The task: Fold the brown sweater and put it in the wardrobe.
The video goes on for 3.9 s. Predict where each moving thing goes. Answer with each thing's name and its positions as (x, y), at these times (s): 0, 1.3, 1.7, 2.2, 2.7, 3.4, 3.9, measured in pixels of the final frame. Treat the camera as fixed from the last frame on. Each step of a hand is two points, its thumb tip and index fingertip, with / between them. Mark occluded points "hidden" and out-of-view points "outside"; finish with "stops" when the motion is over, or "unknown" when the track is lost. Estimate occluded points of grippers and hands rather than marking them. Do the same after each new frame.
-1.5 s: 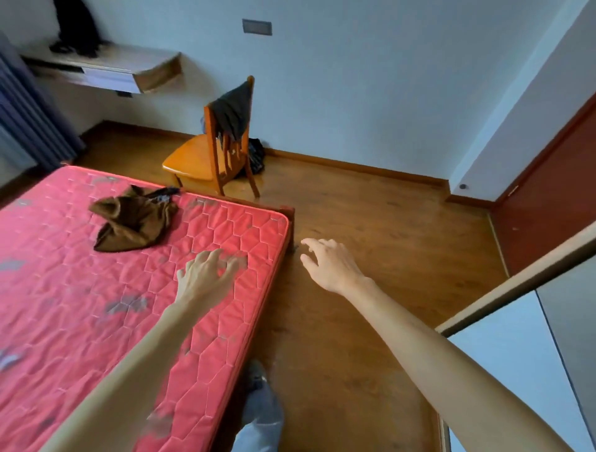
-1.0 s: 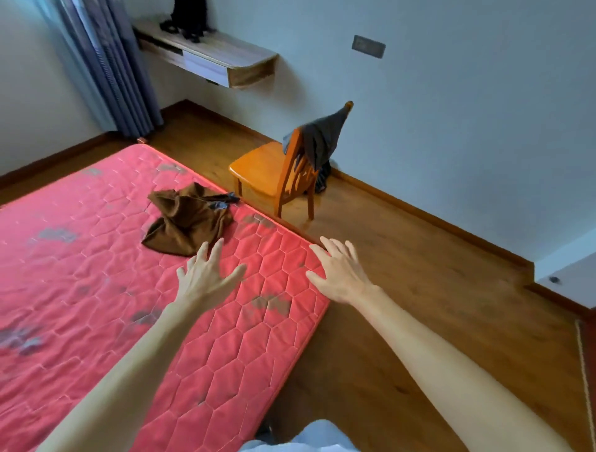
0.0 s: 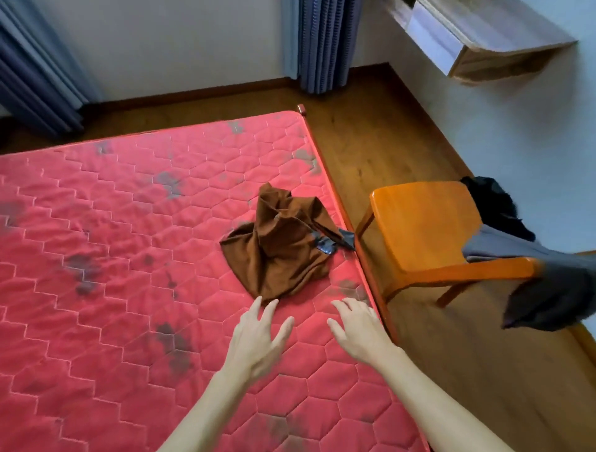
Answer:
brown sweater: (282, 242) (289, 328) outside outside outside outside outside
left hand: (290, 319)/(275, 297) (283, 367)/(279, 378) (263, 442)/(257, 382) outside outside unknown
right hand: (329, 317)/(333, 299) (309, 373)/(301, 353) outside/(277, 443) unknown

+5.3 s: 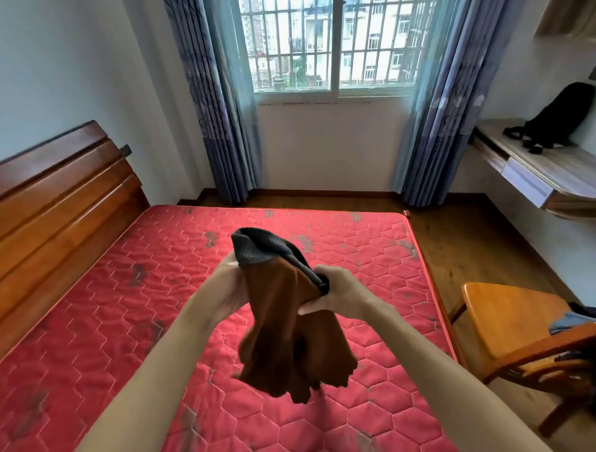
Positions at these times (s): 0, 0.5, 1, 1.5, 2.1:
brown sweater: (291, 322) (297, 314) (295, 327) (268, 338) outside
left hand: (273, 257)/(280, 256) (240, 243)/(240, 237) (250, 239)/(251, 235) (225, 278)/(204, 283) (209, 386)/(169, 408)
right hand: (298, 312)/(314, 291) (317, 299)/(329, 272) (360, 313)/(349, 289) (365, 307)/(375, 296) (415, 450)/(424, 430)

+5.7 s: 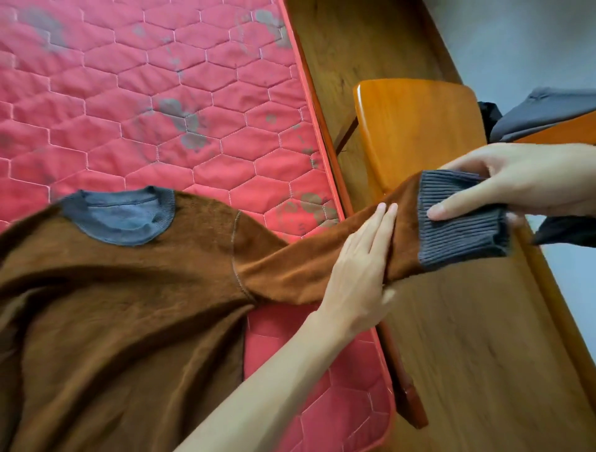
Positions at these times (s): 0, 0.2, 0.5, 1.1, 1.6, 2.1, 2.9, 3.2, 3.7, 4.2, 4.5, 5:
brown sweater: hidden (81, 346) outside (73, 366) (19, 385) outside outside outside (117, 343) (132, 349) (132, 355) (118, 387)

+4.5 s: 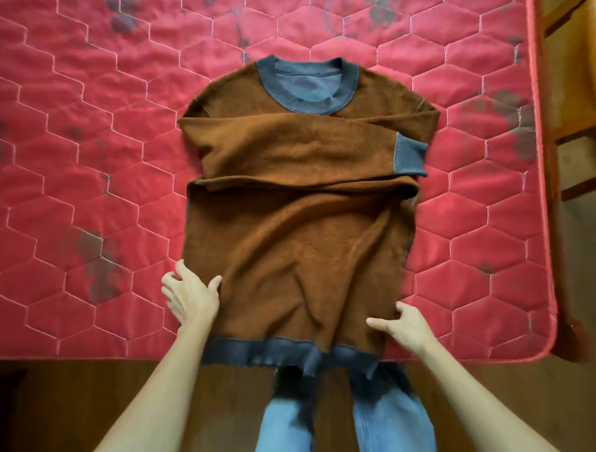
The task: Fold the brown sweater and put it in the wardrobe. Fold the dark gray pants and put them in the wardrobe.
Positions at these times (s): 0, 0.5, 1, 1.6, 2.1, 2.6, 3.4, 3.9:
brown sweater: (303, 219) (298, 239) (299, 246) (313, 140) (311, 141) (246, 103) (244, 124) (244, 124)
left hand: (219, 280)/(181, 267) (191, 326)/(175, 331) (148, 240)/(154, 233) (238, 91)/(219, 82) (317, 154)/(307, 129) (226, 85)/(266, 91) (248, 95)/(247, 90) (535, 65)/(521, 52)
right hand: (365, 328)/(375, 315) (414, 366)/(420, 363) (466, 269)/(453, 285) (415, 115)/(415, 123) (397, 152)/(405, 152) (230, 100)/(247, 63) (300, 117)/(299, 104) outside

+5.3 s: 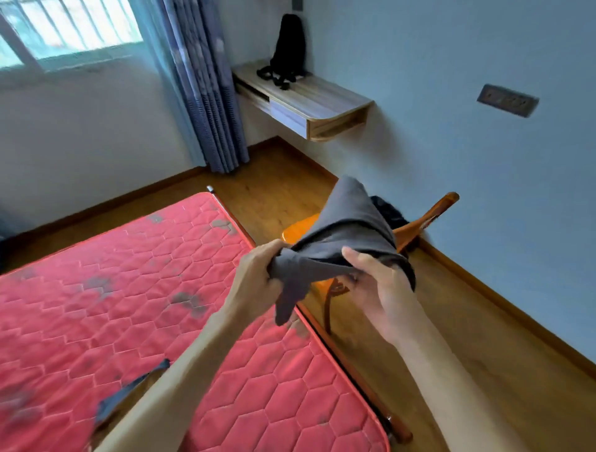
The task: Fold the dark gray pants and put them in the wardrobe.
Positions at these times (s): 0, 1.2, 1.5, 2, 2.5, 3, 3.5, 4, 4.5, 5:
dark gray pants: (343, 238) outside outside outside outside outside outside outside outside outside
left hand: (277, 278)/(296, 256) outside (13, 439)/(16, 381) (153, 373)/(151, 382) outside outside outside outside outside unknown
right hand: (344, 251)/(337, 245) (26, 416)/outside outside outside outside outside/(278, 424) (250, 410)/(257, 402) (205, 432)/(187, 406) outside/(3, 395) unknown

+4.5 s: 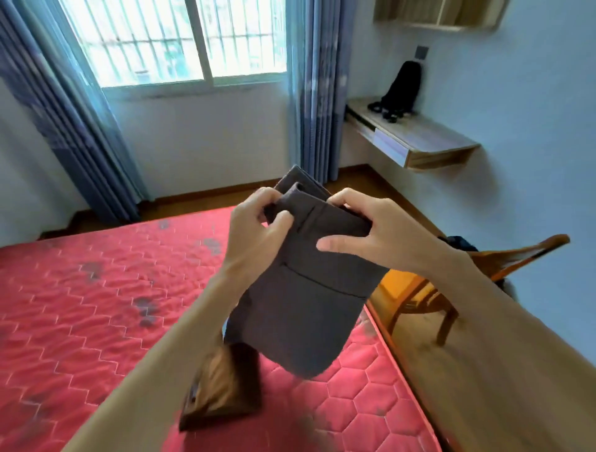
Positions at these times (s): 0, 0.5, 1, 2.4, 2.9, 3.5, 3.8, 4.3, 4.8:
dark gray pants: (307, 284) (273, 248) (319, 220) (313, 138) (289, 137) (275, 121) (274, 137) (271, 80) (303, 167)
left hand: (284, 215)/(290, 215) (256, 52)/(273, 63) outside (305, 71)/(293, 37) (280, 33)/(264, 25) (288, 22)/(266, 11) (208, 100)/(200, 84) outside (260, 124)/(248, 112)
right hand: (318, 243)/(325, 217) (305, 118)/(304, 30) (311, 39)/(322, 33) (296, 43)/(301, 8) (325, 176)/(323, 180) (281, 54)/(278, 27) (260, 61)/(265, 62) outside (343, 114)/(336, 98)

